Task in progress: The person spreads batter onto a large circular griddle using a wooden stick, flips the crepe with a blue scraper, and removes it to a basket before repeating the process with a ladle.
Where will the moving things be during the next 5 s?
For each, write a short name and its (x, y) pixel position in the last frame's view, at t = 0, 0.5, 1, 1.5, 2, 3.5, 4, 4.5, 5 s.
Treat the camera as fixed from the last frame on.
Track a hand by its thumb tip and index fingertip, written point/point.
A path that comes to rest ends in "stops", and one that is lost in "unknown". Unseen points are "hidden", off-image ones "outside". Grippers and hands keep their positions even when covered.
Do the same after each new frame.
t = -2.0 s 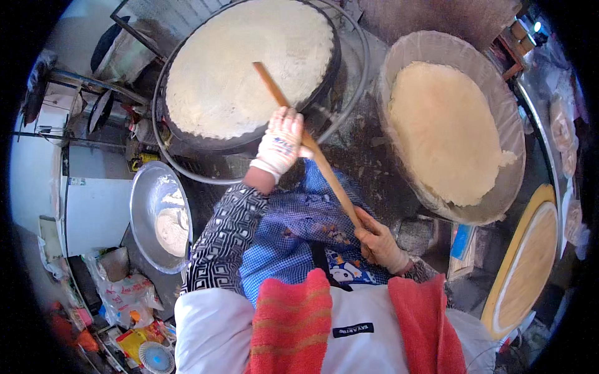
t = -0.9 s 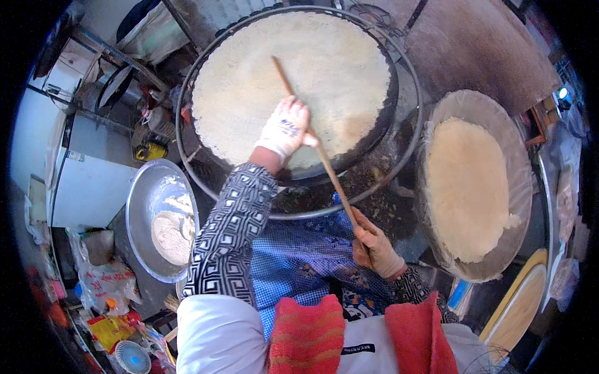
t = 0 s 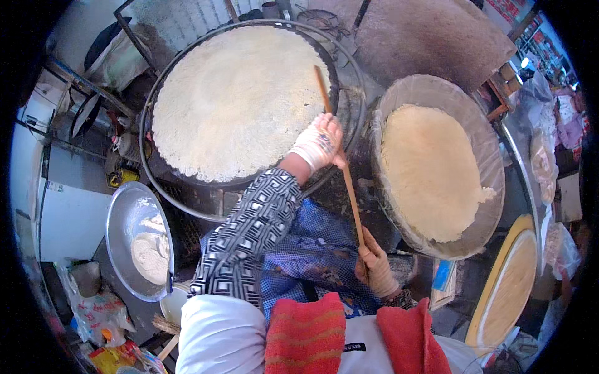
flat wooden spreading stick: (343, 164) (251, 169) (238, 178) (216, 211) (341, 172) (293, 148) (219, 180) (353, 107) (299, 200)
left hand: (342, 164)/(337, 122) (239, 166)/(222, 134) (212, 213)/(192, 192) (272, 220)/(263, 206) (335, 166)/(337, 118) (280, 135)/(268, 107) (192, 174)/(177, 153) (262, 215)/(250, 207) (315, 223)/(300, 176)
right hand: (361, 247)/(363, 229) (295, 229)/(289, 215) (295, 241)/(292, 217) (272, 256)/(268, 238) (358, 270)/(364, 249) (316, 221)/(315, 202) (264, 229)/(260, 205) (377, 191)/(382, 172) (366, 288)/(371, 265)

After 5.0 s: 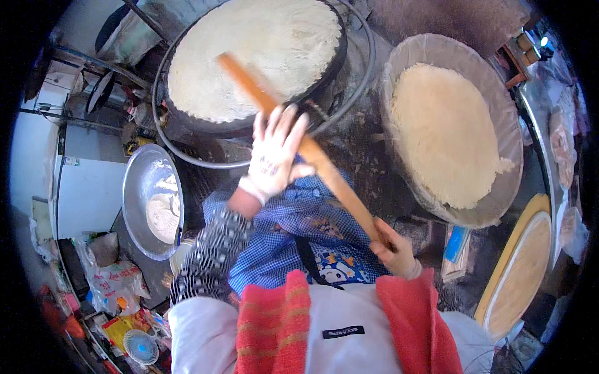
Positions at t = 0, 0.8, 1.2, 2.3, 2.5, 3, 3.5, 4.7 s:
flat wooden spreading stick: (307, 150) (253, 129) (220, 153) hidden hidden hidden (189, 287) (189, 287)
blue scraper: (456, 243) (456, 243) (456, 243) (456, 243) (456, 243) (456, 243) (350, 169) (247, 130)
large thin crepe: (253, 56) (253, 56) (253, 56) (253, 56) (253, 56) (253, 56) (253, 56) (229, 62)
round rotating griddle with ring rail: (257, 65) (257, 65) (257, 65) (257, 65) (257, 65) (257, 65) (257, 65) (229, 74)
left hand: (317, 166)/(302, 115) (236, 122)/(225, 91) (188, 157)/(173, 141) (246, 190)/(228, 177) (231, 194)/(211, 182) (220, 198)/(205, 186) (236, 194)/(220, 186) (257, 168)/(253, 172)
right hand: (371, 246)/(378, 220) (300, 192)/(298, 172) (287, 207)/(282, 180) (201, 305)/(174, 265) (289, 226)/(293, 196) (436, 235)/(452, 237) (353, 180)/(351, 161) (272, 115)/(271, 114)

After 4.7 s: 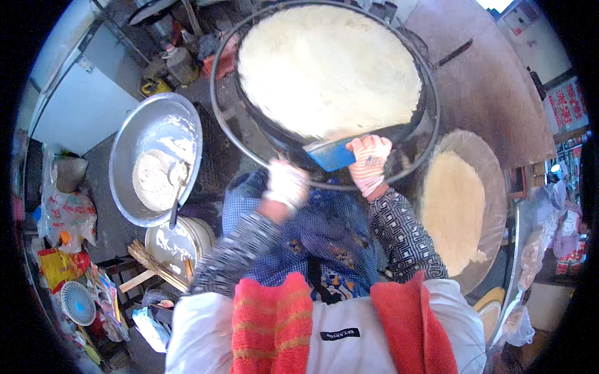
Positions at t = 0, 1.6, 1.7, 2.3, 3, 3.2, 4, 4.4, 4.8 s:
blue scraper: (334, 155) (327, 143) (328, 144) (310, 139) (279, 93) (275, 92) (279, 93) (289, 82) (295, 82)
large thin crepe: (328, 71) (346, 83) (348, 84) (338, 64) (341, 57) (340, 58) (341, 57) (353, 62) (352, 76)
round rotating griddle with ring rail: (328, 84) (343, 103) (343, 103) (338, 81) (334, 74) (334, 74) (334, 77) (343, 94) (343, 94)
left hand: (301, 186)/(295, 186) (282, 212)/(265, 188) (281, 211)/(263, 187) (224, 126)/(233, 110) (345, 245)/(351, 227) (329, 231)/(333, 212) (253, 157)/(247, 143) (351, 253)/(354, 236) (283, 221)/(270, 196)
right hand: (351, 149)/(351, 148) (349, 131)/(348, 127) (349, 131)/(349, 128) (339, 141)/(330, 130) (302, 103)/(301, 95) (298, 102)/(297, 94) (301, 107)/(300, 96) (307, 95)/(307, 89) (301, 93)/(302, 84)

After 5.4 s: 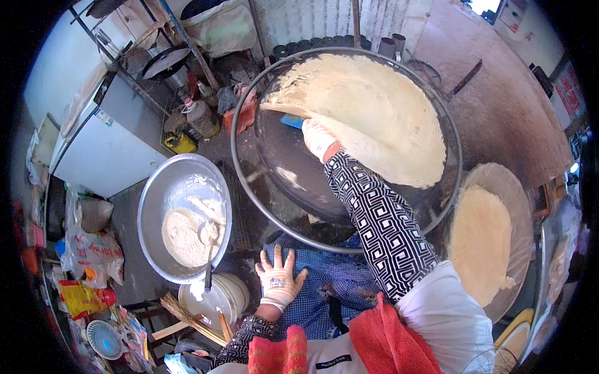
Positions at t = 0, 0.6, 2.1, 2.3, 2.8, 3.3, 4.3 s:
blue scraper: (293, 122) (298, 120) (478, 332) (471, 326) (492, 331) stops
large thin crepe: (365, 112) (367, 109) (348, 108) (348, 108) (348, 108) (339, 115) (341, 109)
round rotating griddle with ring rail: (350, 138) (350, 138) (350, 138) (350, 138) (345, 122) stops
left hand: (307, 272)/(291, 251) (304, 280)/(290, 259) (298, 265)/(289, 243) (292, 265)/(283, 243) (299, 227)/(293, 214) (360, 238)/(345, 233) (288, 222)/(282, 217)
right hand: (311, 129)/(311, 120) (319, 122)/(320, 121) (461, 336)/(469, 334) (452, 327)/(460, 331) (439, 221)/(436, 218) (425, 122)/(428, 131) (421, 111)/(423, 114)

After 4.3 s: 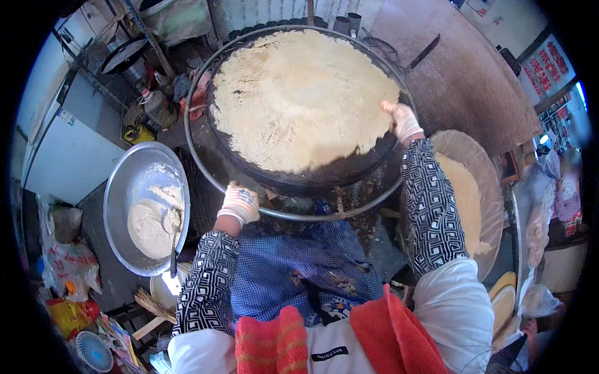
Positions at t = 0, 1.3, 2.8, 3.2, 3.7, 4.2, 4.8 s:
flat wooden spreading stick: (210, 323) (210, 323) (210, 323) (238, 322) (235, 327) stops
curved orange wooden stick: hidden hidden (207, 324) (225, 289) (203, 198) (222, 189) (215, 194)
large thin crepe: (301, 100) (470, 213) (445, 218) stops
metal ladle with blue handle: (173, 237) (173, 237) (173, 237) (173, 237) (171, 237) (121, 230) (175, 224)
left hand: (253, 210)/(247, 206) (217, 192)/(216, 185) (228, 354)/(217, 347) (215, 328)/(222, 332) (181, 249)/(183, 251) (133, 247)/(130, 245) (179, 263)/(170, 247)
right hand: (382, 102)/(383, 105) (447, 203)/(448, 203) (221, 339)/(217, 333) (302, 300)/(321, 309) (250, 271)/(257, 277) (261, 262)/(265, 268) (252, 264)/(256, 269)

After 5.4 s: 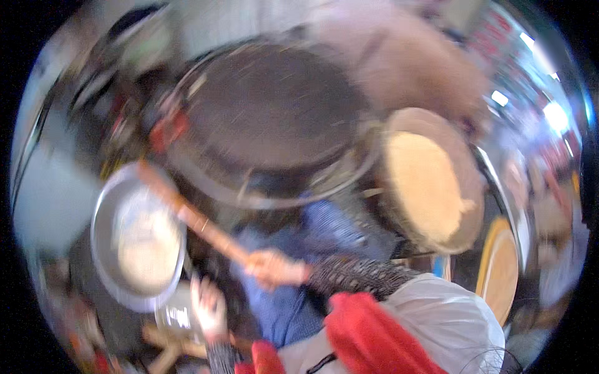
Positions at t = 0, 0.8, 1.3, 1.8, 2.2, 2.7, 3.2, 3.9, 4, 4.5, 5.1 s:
curved orange wooden stick: (197, 220) (365, 177) (333, 165) (281, 204) (413, 150) (368, 158) (321, 163) (332, 111) (337, 107) (331, 112) (331, 123)
metal ladle with blue handle: (185, 257) (180, 278) (180, 278) (180, 278) (180, 278) (166, 275) (169, 282) (187, 169) (243, 149) (279, 162) (150, 163)
left hand: (202, 269)/(207, 268) (272, 356)/(276, 330) outside/(473, 367) outside (260, 309)/(257, 291) (171, 284)/(175, 286) (169, 297)/(175, 290) (211, 252)/(195, 231) (237, 232)/(225, 206) (247, 213)/(249, 186) (199, 241)/(170, 225)
right hand: (250, 270)/(254, 272) (353, 236)/(353, 238) (346, 230)/(346, 230) (331, 244)/(336, 243) (401, 190)/(398, 195) (365, 206)/(364, 211) (342, 234)/(341, 239) (339, 164)/(340, 166) (342, 163)/(343, 165) (338, 165)/(343, 165) (355, 176)/(356, 184)

